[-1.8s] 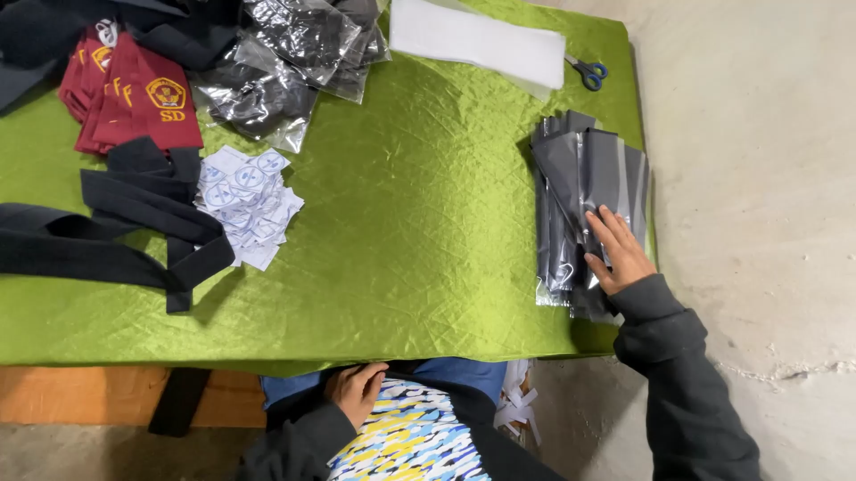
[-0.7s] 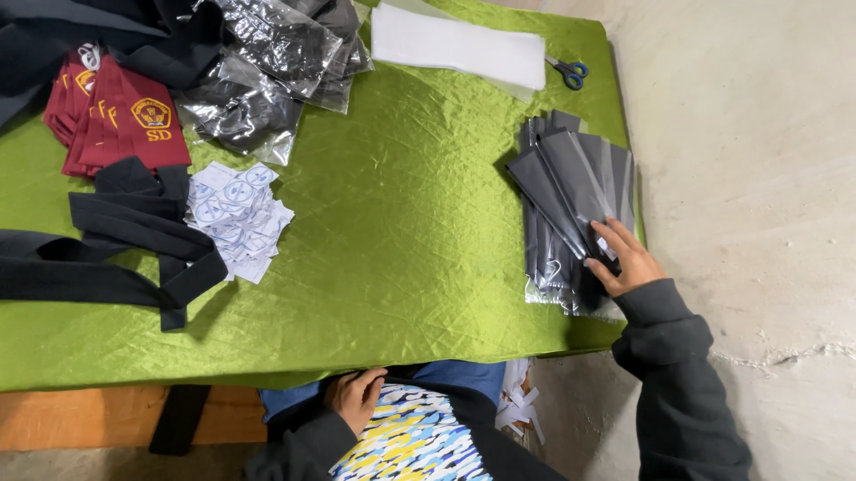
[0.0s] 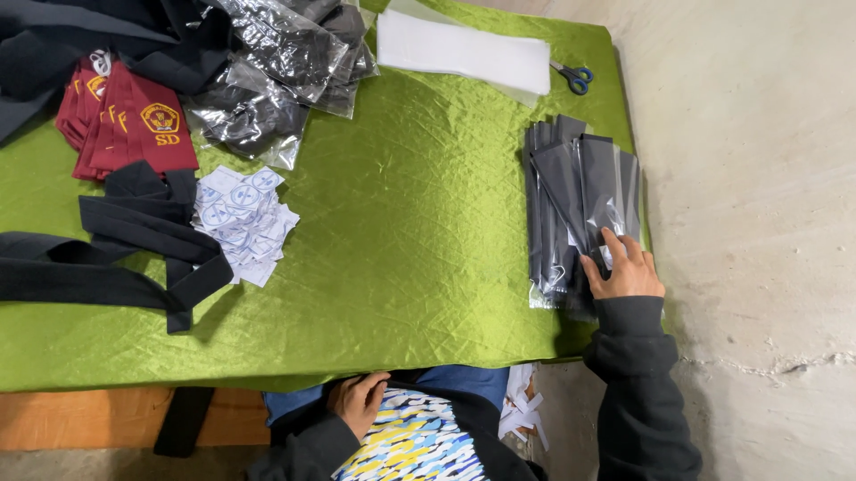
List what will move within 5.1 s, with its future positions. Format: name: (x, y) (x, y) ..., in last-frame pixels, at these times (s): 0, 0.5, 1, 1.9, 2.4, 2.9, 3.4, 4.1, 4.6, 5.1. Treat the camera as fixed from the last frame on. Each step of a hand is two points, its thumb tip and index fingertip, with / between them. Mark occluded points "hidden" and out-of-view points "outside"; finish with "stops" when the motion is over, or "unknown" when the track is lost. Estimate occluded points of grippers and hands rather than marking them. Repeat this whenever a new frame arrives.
long black necktie: (114, 278) (114, 278) (114, 278) (114, 278) (101, 275) (274, 268) (309, 239) (281, 234) (267, 222) (268, 208)
left hand: (385, 389)/(390, 374) (386, 390)/(390, 373) (384, 386)/(390, 373) (378, 394)/(389, 376) (213, 278)/(184, 278) (338, 259)/(341, 245) (283, 212)/(264, 191) (126, 190)/(98, 172) (51, 199)/(23, 187) (82, 203)/(72, 195)
right hand: (584, 259)/(605, 232) (591, 274)/(623, 230) (594, 261)/(617, 237) (617, 263)/(644, 243) (502, 307)/(503, 310) (376, 312)/(360, 282) (353, 319)/(336, 295) (472, 277)/(464, 261) (502, 263)/(489, 234) (516, 204)/(528, 188)

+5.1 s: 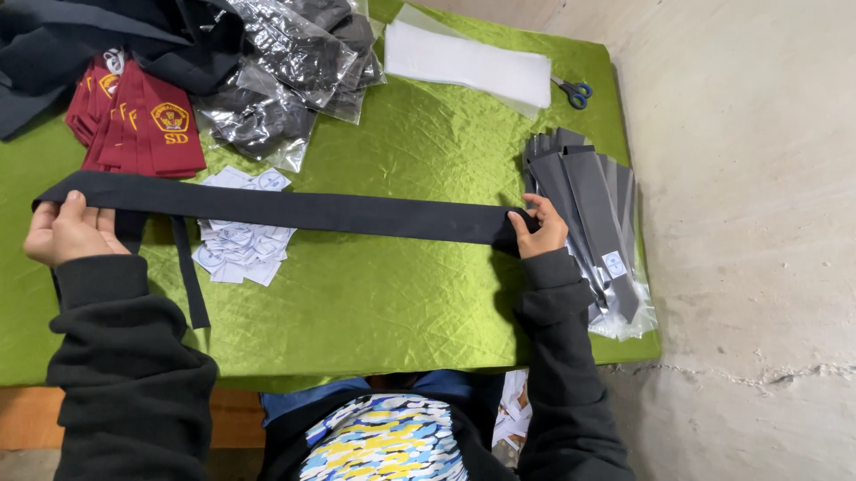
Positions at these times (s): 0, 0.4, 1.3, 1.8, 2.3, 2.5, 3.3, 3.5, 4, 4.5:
long black necktie: (267, 208) (260, 209) (246, 208) (235, 206) (249, 224) (260, 225) stops
left hand: (82, 198)/(73, 189) (336, 218)/(339, 195) (319, 216)/(315, 184) (304, 215)/(299, 197) (268, 261)/(295, 245) (331, 255)/(356, 231) (350, 252)/(328, 210) stops
right hand: (513, 211)/(524, 196) (417, 243)/(410, 209) (490, 228)/(491, 200) (499, 225)/(500, 204) (521, 247)/(502, 234) (456, 244)/(445, 219) (469, 235)/(495, 205) (391, 260)/(396, 217) (468, 243)/(487, 210) (481, 236)/(503, 212)

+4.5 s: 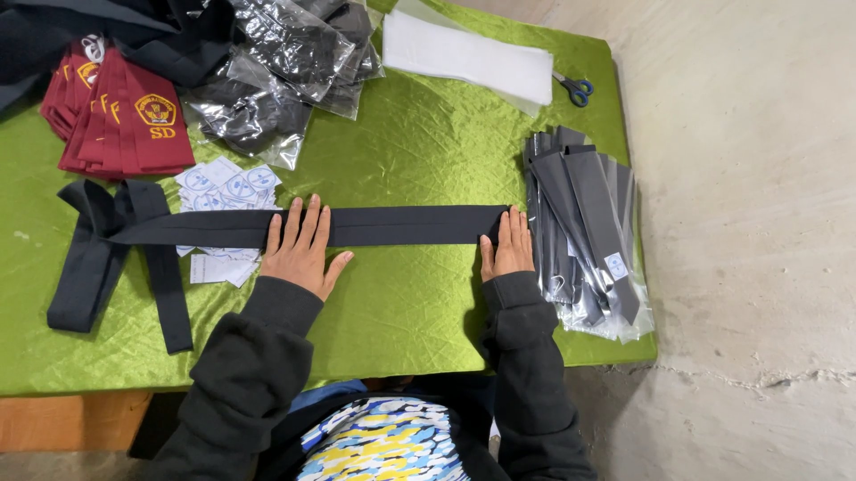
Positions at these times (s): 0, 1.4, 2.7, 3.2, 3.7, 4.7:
long black necktie: (254, 228) (267, 229) (273, 230) (259, 246) (258, 277) (315, 264)
left hand: (349, 253)/(327, 211) (241, 239)/(243, 223) (126, 237)/(51, 245) unknown
right hand: (483, 237)/(505, 212) (522, 240)/(518, 223) (515, 237)/(510, 227) (506, 234)/(504, 229) (488, 238)/(491, 229) (513, 198)/(517, 190)

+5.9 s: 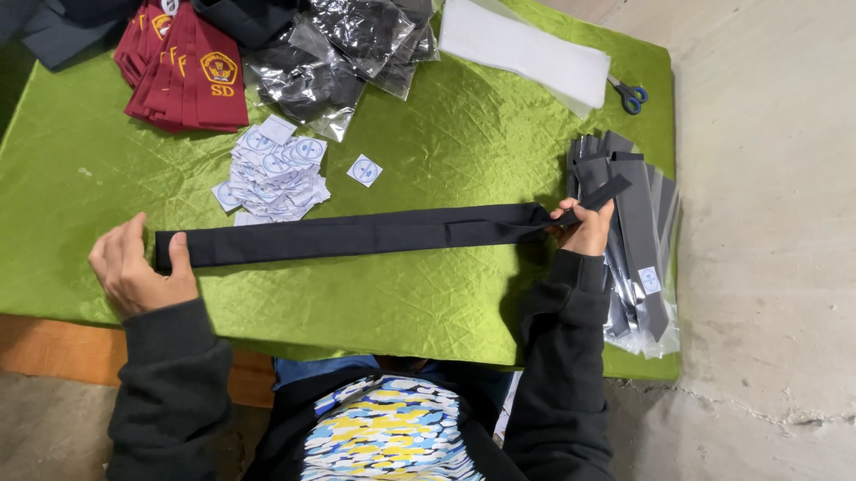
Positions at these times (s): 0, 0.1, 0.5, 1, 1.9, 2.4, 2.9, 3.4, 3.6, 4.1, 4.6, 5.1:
long black necktie: (361, 234) (360, 236) (350, 237) (342, 234) (337, 237) (339, 237) (337, 237) (343, 234) (338, 235) stops
left hand: (174, 238)/(147, 218) (180, 239)/(147, 222) (134, 231)/(111, 211) (325, 251)/(319, 224) (383, 272)/(378, 231) (386, 271)/(380, 230) (382, 273)/(387, 255) (414, 264)/(413, 233) (411, 257)/(403, 223) (406, 260)/(401, 225) (408, 259)/(402, 225) (375, 266)/(362, 224)
right hand: (577, 208)/(608, 185) (573, 213)/(603, 186) (571, 206)/(604, 212) (480, 224)/(489, 197) (384, 269)/(388, 224) (492, 235)/(510, 200) (497, 246)/(504, 233) (489, 217)/(493, 217) (453, 225)/(453, 210) (408, 243)/(407, 204) (486, 199)/(506, 166) (436, 221)/(445, 180)

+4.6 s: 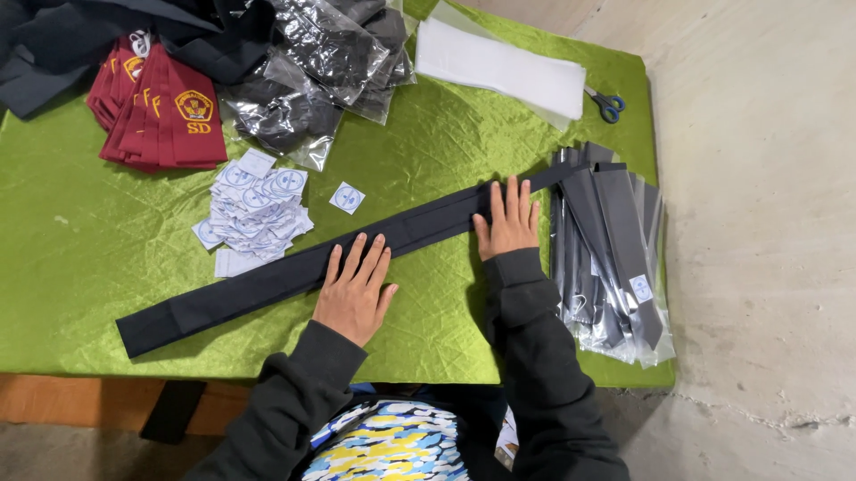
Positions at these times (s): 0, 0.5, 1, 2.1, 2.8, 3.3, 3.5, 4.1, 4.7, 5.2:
long black necktie: (324, 263) (320, 262) (327, 260) (336, 251) (327, 259) (326, 257) (327, 257) (325, 259) (315, 263) (405, 237)
left hand: (395, 287)/(387, 252) (362, 296)/(347, 254) (241, 329)/(185, 291) (201, 301)/(176, 285) (138, 324)/(89, 311) (137, 321)/(93, 309) (137, 323)/(93, 309) (135, 324)/(96, 311) (106, 317)/(57, 299) (368, 241)/(360, 211)
right hand: (471, 220)/(489, 186) (422, 244)/(429, 204) (465, 226)/(483, 191) (504, 225)/(516, 205) (514, 218)/(513, 205) (480, 199)/(479, 196) (502, 191)/(500, 193) (442, 238)/(443, 209) (495, 215)/(495, 200) (423, 252)/(420, 232)

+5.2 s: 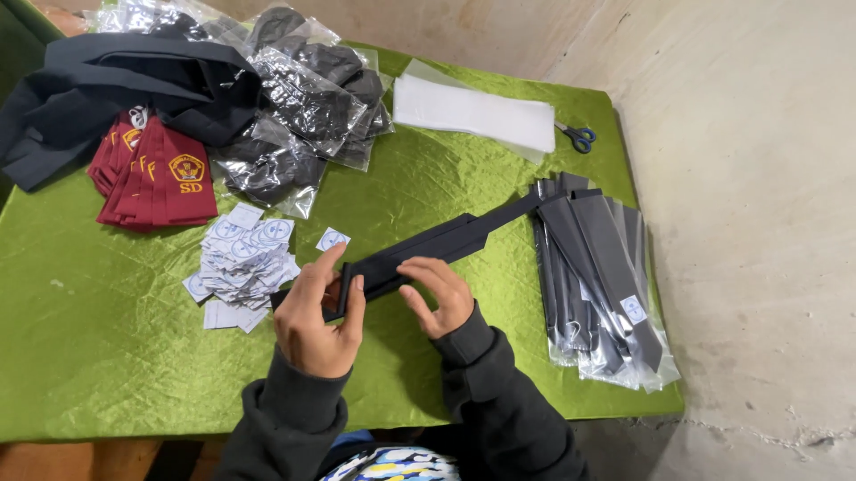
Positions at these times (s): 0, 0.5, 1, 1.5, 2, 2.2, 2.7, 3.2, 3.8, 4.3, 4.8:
long black necktie: (381, 270) (316, 302) (304, 306) (294, 310) (298, 310) (298, 309) (294, 307) (297, 307) (369, 271) (391, 269) (394, 265)
left hand: (346, 277)/(335, 248) (98, 355)/(66, 340) (294, 339)/(279, 310) (366, 323)/(358, 287) (427, 310)/(414, 268) (425, 310)/(412, 269) (140, 370)/(101, 357) (127, 384)/(79, 368) (330, 333)/(310, 287) (348, 334)/(349, 299) (361, 335)/(357, 297)
right hand: (406, 286)/(403, 267) (515, 223)/(521, 208) (503, 220)/(506, 200) (455, 257)/(437, 246) (435, 268)/(443, 231) (459, 252)/(472, 220) (481, 240)/(491, 217) (431, 264)/(426, 246) (364, 282)/(363, 269) (459, 235)/(466, 251) (464, 240)/(478, 223)

